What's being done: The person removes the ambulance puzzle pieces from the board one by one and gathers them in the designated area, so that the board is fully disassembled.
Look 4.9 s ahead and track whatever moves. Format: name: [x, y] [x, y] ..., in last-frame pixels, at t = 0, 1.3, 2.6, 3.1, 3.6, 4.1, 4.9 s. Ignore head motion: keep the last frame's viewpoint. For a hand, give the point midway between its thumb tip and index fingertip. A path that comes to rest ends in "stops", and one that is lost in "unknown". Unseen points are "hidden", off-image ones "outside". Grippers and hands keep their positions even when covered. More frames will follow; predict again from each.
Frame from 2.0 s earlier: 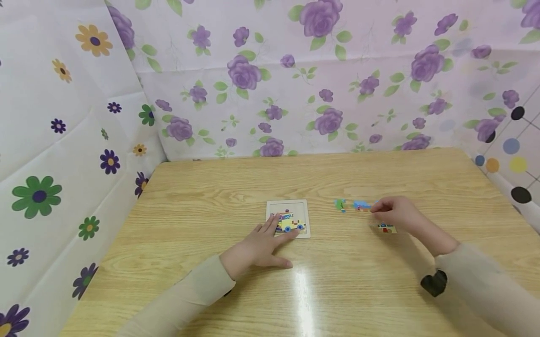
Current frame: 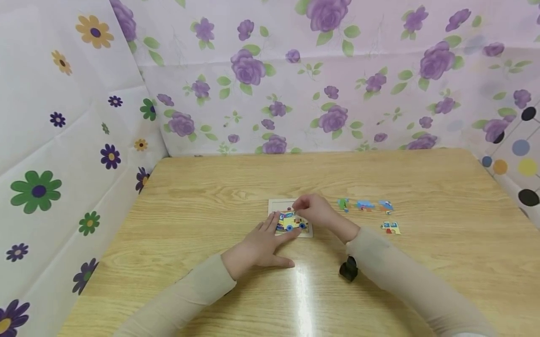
yellow puzzle piece with blue window and red siren: [289, 218] [295, 211] [346, 203] [368, 205] [368, 222] stops
right hand: [292, 209] [293, 202] [343, 194] [366, 196] [363, 211] [362, 215] [368, 209]

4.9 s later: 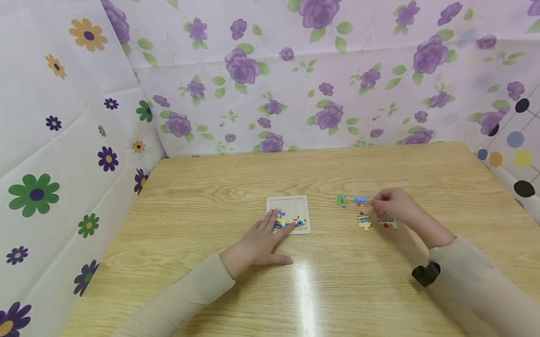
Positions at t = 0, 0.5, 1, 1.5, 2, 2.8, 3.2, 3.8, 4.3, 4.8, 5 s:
right hand: [364, 205] [347, 201] [321, 199] [294, 200] [281, 203] [277, 207] [276, 207] [275, 206] [275, 208] [281, 204] [286, 202]

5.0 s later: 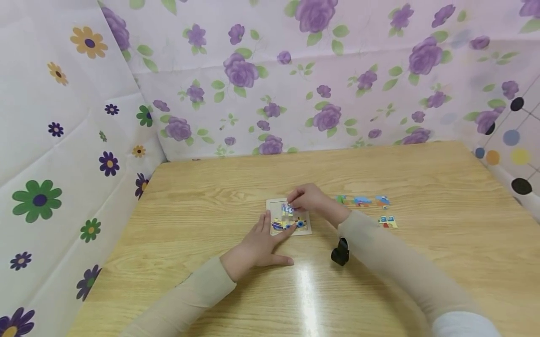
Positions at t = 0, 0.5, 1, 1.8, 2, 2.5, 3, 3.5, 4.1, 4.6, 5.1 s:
puzzle piece with blue and white pattern: [288, 209] [305, 203] [330, 202] [345, 220] stops
right hand: [286, 203] [304, 196] [327, 195] [340, 212] [340, 212] [340, 208] [332, 205] [311, 208] [297, 215] stops

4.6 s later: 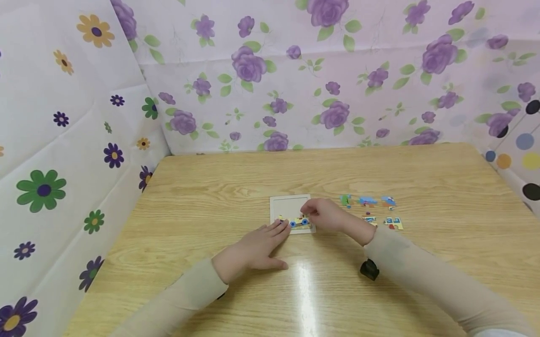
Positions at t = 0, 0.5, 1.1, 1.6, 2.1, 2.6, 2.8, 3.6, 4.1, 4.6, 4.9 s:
yellow corner puzzle piece with blue front wheel: [305, 222] [305, 222] [305, 222] [305, 221] [304, 222] [310, 217] [318, 216] [359, 220] [385, 231] [398, 243] [403, 246]
right hand: [302, 213] [301, 212] [300, 211] [298, 212] [300, 212] [306, 209] [314, 207] [353, 210] [378, 220] [389, 232] [392, 235]

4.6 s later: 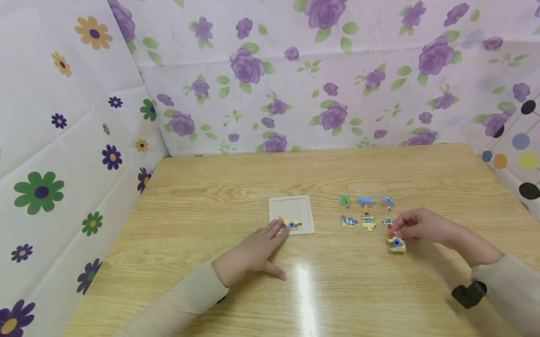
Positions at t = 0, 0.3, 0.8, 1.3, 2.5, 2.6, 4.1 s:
right hand: [387, 231] [390, 235] [390, 233] [384, 222] [323, 216] [318, 216] [292, 218]

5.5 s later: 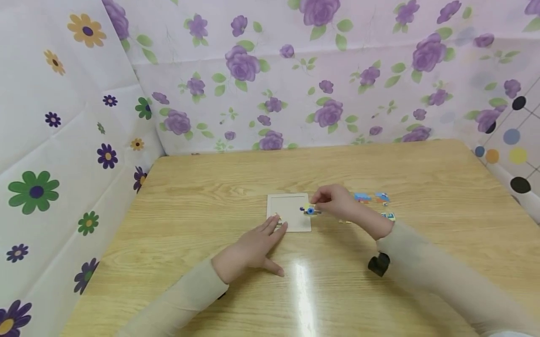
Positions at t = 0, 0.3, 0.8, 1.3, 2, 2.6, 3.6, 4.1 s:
yellow edge puzzle piece with blue wheel and purple tab: [310, 211] [328, 208] [353, 223] [358, 239] [366, 239] stops
right hand: [310, 205] [328, 205] [350, 218] [355, 230] [362, 232] [366, 231] [335, 220] [313, 215]

